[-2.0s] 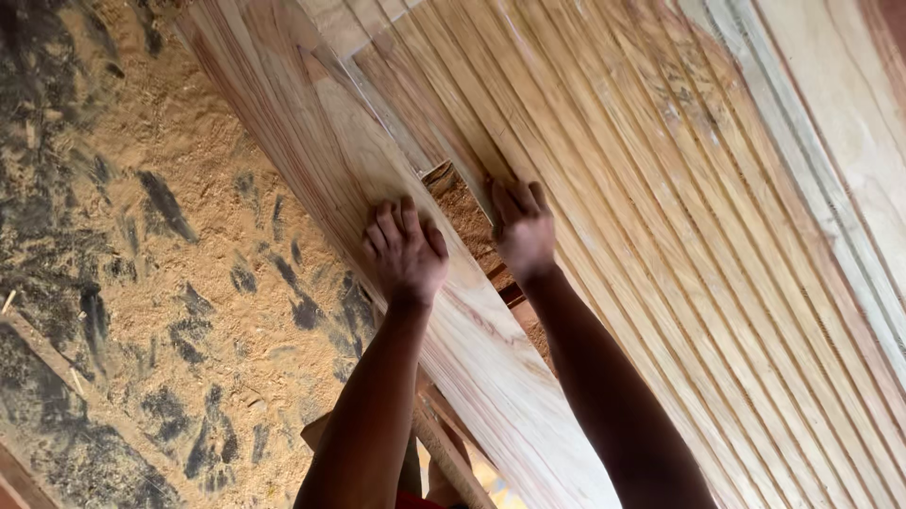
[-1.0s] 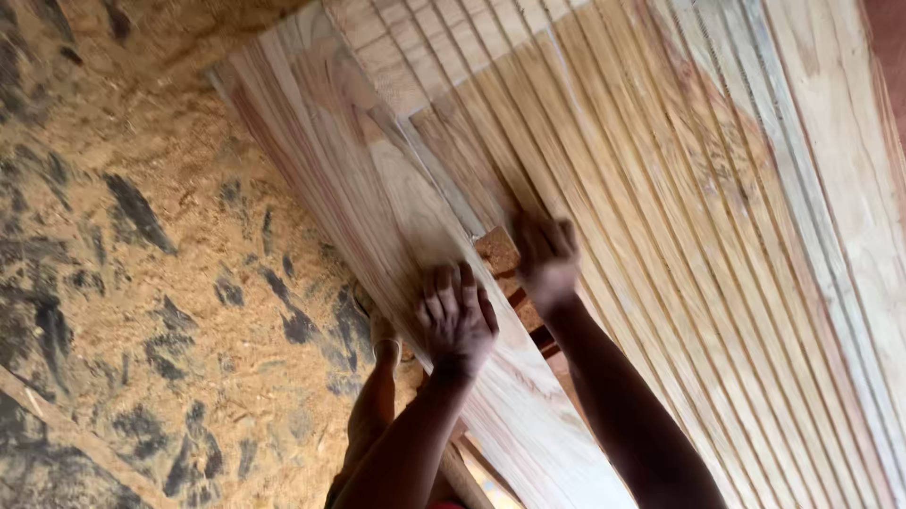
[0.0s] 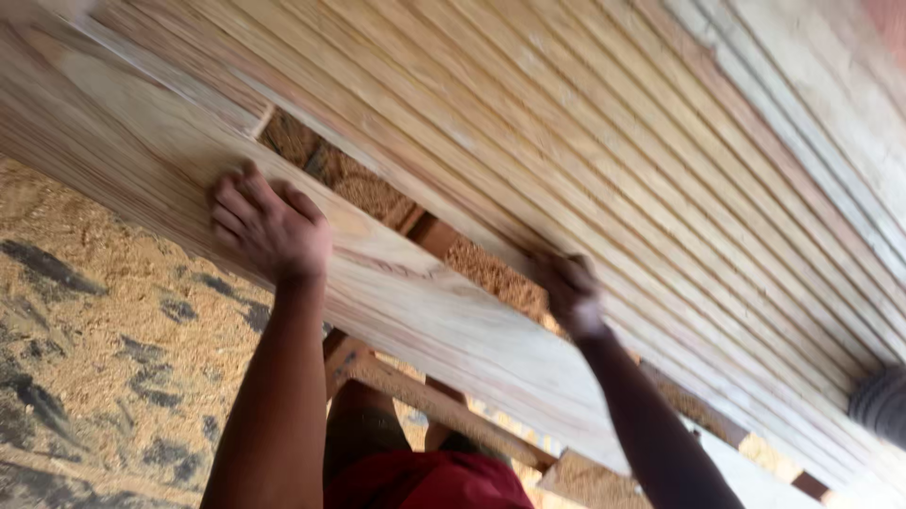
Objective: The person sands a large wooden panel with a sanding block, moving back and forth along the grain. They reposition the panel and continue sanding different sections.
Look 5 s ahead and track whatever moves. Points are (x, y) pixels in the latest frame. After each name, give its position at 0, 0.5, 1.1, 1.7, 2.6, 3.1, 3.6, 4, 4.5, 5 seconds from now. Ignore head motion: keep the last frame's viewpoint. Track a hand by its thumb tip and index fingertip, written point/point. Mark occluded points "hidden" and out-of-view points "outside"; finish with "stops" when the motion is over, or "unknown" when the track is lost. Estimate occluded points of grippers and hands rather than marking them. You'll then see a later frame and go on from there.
small folded piece of reddish-brown sandpaper: (539, 259) (519, 258) (592, 338) (605, 339) (573, 309) (633, 360) (633, 346) (649, 367) (630, 353) (654, 350)
left hand: (281, 188)/(243, 165) (274, 195)/(246, 170) (273, 191)/(247, 166) (269, 194)/(243, 163) (269, 182)/(241, 152) (522, 268)/(509, 220) (525, 269)/(521, 225) stops
right hand: (540, 265)/(530, 255) (527, 283)/(519, 260) (596, 341)/(600, 338) (604, 334)/(603, 328) (577, 321)/(576, 312) (632, 360)/(633, 350) (636, 353)/(634, 345) (654, 372)/(655, 363) (637, 361)/(637, 351) (656, 355)/(663, 354)

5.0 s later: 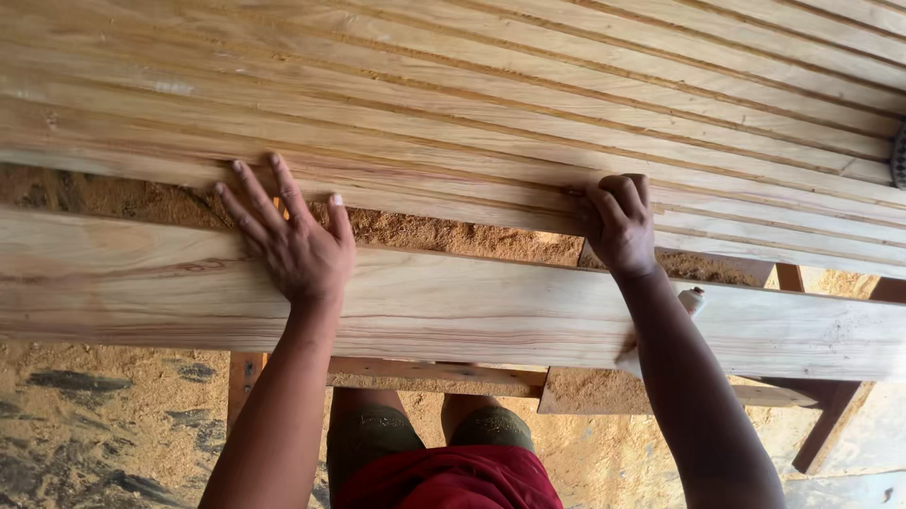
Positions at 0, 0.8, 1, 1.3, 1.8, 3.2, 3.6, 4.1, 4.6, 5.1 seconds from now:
small folded piece of reddish-brown sandpaper: (576, 194) (432, 182) (484, 183) (433, 181) (356, 173) (27, 118) (90, 127) (97, 127) (90, 121) (38, 129)
left hand: (337, 200)/(272, 157) (335, 203)/(269, 159) (340, 200)/(275, 155) (326, 205)/(261, 166) (45, 194)/outside outside outside (5, 179)/outside (13, 175)/outside outside
right hand: (586, 198)/(588, 191) (442, 195)/(440, 188) (493, 192)/(488, 179) (436, 190)/(428, 182) (361, 168)/(359, 169) (44, 124)/(17, 101) (107, 129)/(88, 117) (101, 125)/(95, 121) (102, 125)/(89, 118) (38, 121)/(14, 116)

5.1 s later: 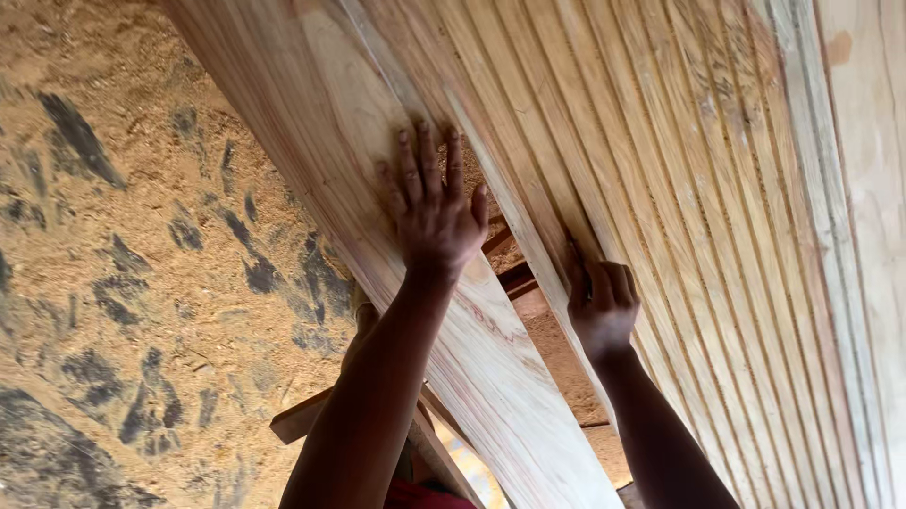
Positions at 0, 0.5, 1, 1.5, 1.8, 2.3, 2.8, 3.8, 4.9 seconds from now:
small folded piece of reddish-brown sandpaper: (573, 252) (575, 262) (575, 241) (562, 196) (686, 372) (666, 326) (679, 344) (646, 290) (645, 284)
left hand: (482, 181)/(447, 126) (485, 177)/(452, 118) (491, 182)/(460, 125) (496, 194)/(464, 147) (511, 194)/(470, 145) (513, 206)/(474, 159) (511, 210)/(472, 161) (513, 201)/(484, 147) (521, 198)/(483, 143)
right hand: (579, 250)/(573, 230) (576, 259)/(577, 245) (579, 250)/(581, 235) (574, 220)/(575, 205) (694, 377)/(695, 381) (670, 329)/(670, 333) (683, 345)/(683, 345) (652, 300)/(655, 295) (645, 284)/(648, 269)

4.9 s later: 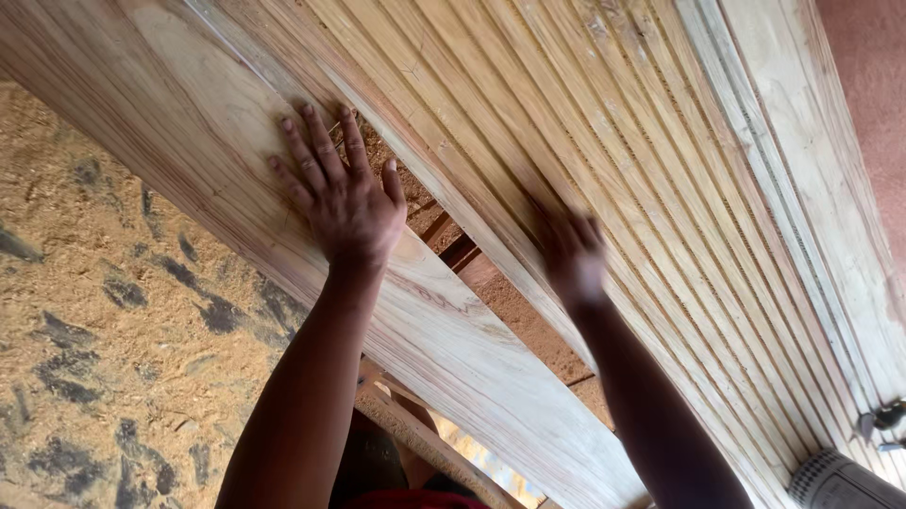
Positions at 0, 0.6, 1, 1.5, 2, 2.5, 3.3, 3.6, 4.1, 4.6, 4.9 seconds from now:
small folded piece of reddish-brown sandpaper: (539, 211) (578, 258) (667, 481) outside outside outside outside (342, 278) (484, 304) (477, 276) (463, 285)
left hand: (393, 141)/(338, 85) (415, 163)/(361, 112) (418, 189)/(374, 133) outside outside outside (28, 415)/outside (332, 282)/(275, 284) (476, 303)/(487, 297) (474, 277)/(476, 266) (463, 286)/(462, 276)
right hand: (540, 211)/(539, 196) (576, 271)/(578, 267) (676, 490)/(673, 485) outside outside outside (423, 443)/(443, 448) (419, 420)/(432, 440) (400, 398)/(417, 418) (385, 388)/(399, 406) (395, 388)/(411, 407)

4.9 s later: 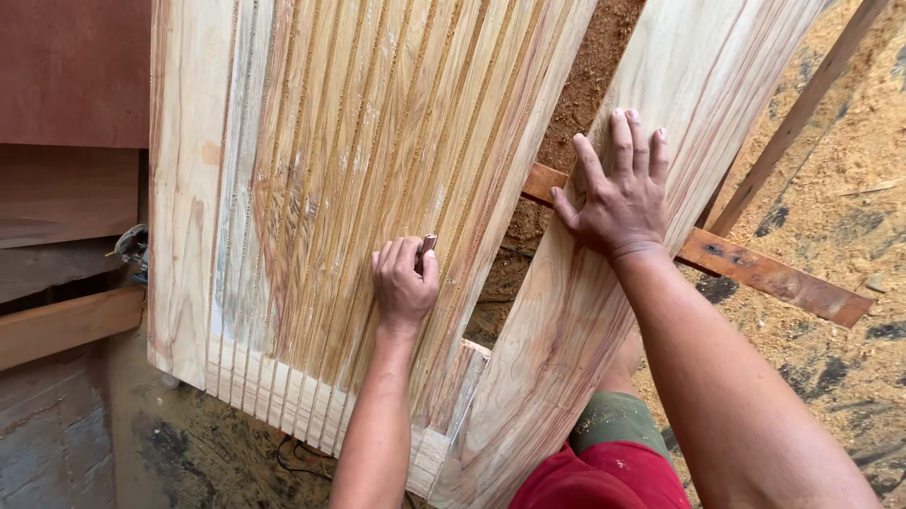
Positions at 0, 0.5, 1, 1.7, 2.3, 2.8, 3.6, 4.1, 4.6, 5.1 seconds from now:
small folded piece of reddish-brown sandpaper: (428, 245) (430, 219) (436, 182) (424, 230) (469, 56) (439, 217) (465, 90) (396, 322) (391, 310) (384, 318)
left hand: (426, 250)/(423, 250) (433, 211)/(433, 221) (434, 181)/(435, 201) (421, 221)/(423, 237) (467, 43)/(472, 63) (434, 192)/(435, 193) (462, 83)/(468, 103) (401, 316)/(397, 328) (401, 309)/(389, 314) (385, 317)/(376, 322)
right hand: (555, 190)/(580, 138) (550, 182)/(571, 132) (547, 174)/(570, 124) (546, 165)/(569, 112) (549, 160)/(571, 106) (552, 163)/(575, 106) (551, 165)/(572, 111) (554, 185)/(578, 135) (552, 215)/(578, 169) (555, 223)/(579, 174)

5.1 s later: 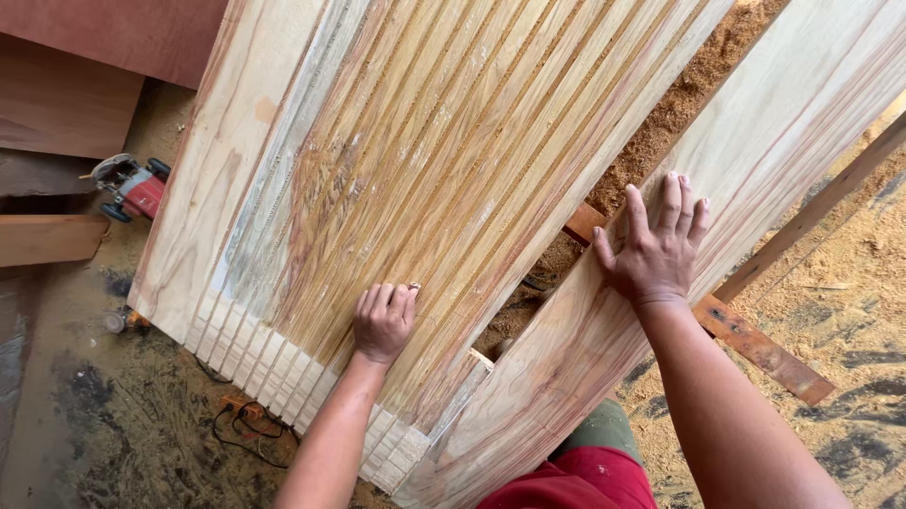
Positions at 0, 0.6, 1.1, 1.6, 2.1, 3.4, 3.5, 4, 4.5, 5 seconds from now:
small folded piece of reddish-brown sandpaper: (412, 288) (429, 257) (466, 207) (497, 144) (501, 131) (479, 185) (497, 157) (491, 158) (530, 87) (545, 82)
left hand: (413, 287)/(403, 290) (430, 247)/(425, 258) (462, 203)/(459, 219) (492, 145)/(491, 154) (492, 133)/(495, 147) (472, 181)/(473, 196) (493, 148)/(496, 154) (488, 144)/(490, 160) (532, 74)/(530, 82) (543, 99)/(539, 104)
right hand: (597, 229)/(630, 188) (599, 223)/(632, 180) (602, 217)/(633, 174) (603, 214)/(635, 169) (599, 213)/(629, 169) (599, 207)/(627, 162) (598, 207)/(626, 162) (598, 199)/(630, 153) (619, 174)/(655, 121) (678, 118)/(726, 77)

